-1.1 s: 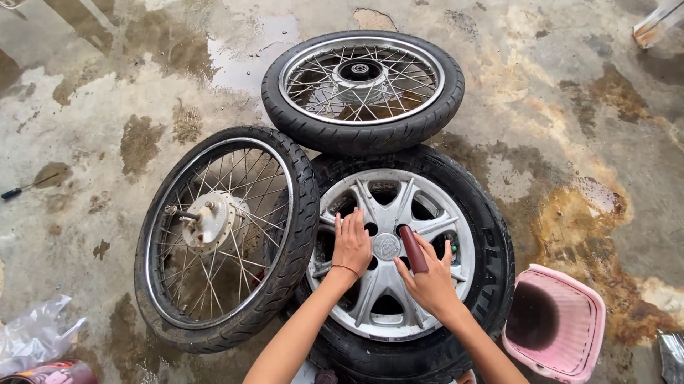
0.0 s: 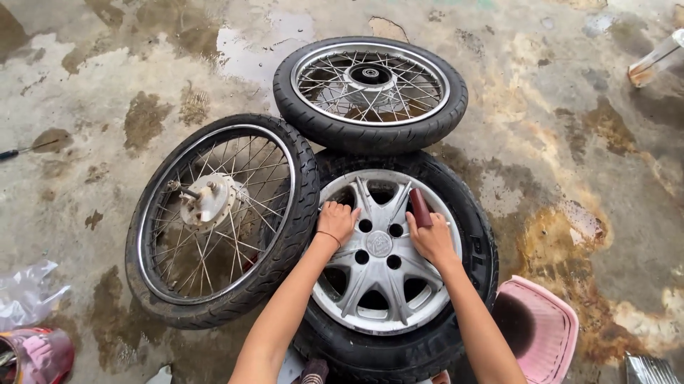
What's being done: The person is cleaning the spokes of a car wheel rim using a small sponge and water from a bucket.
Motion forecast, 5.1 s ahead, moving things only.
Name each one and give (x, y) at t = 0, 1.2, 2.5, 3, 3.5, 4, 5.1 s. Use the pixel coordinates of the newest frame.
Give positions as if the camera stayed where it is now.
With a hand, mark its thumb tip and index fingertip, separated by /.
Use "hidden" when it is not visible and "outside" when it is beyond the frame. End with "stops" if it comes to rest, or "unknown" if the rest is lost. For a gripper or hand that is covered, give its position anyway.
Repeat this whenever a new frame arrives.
small dark red sponge: (420, 208) (417, 208) (485, 229) (390, 191) (384, 202) (374, 227) (369, 192)
right hand: (407, 213)/(420, 220) (406, 210)/(420, 221) (477, 236)/(486, 223) (360, 203)/(393, 186) (362, 210)/(388, 195) (360, 234)/(376, 214) (363, 202)/(365, 192)

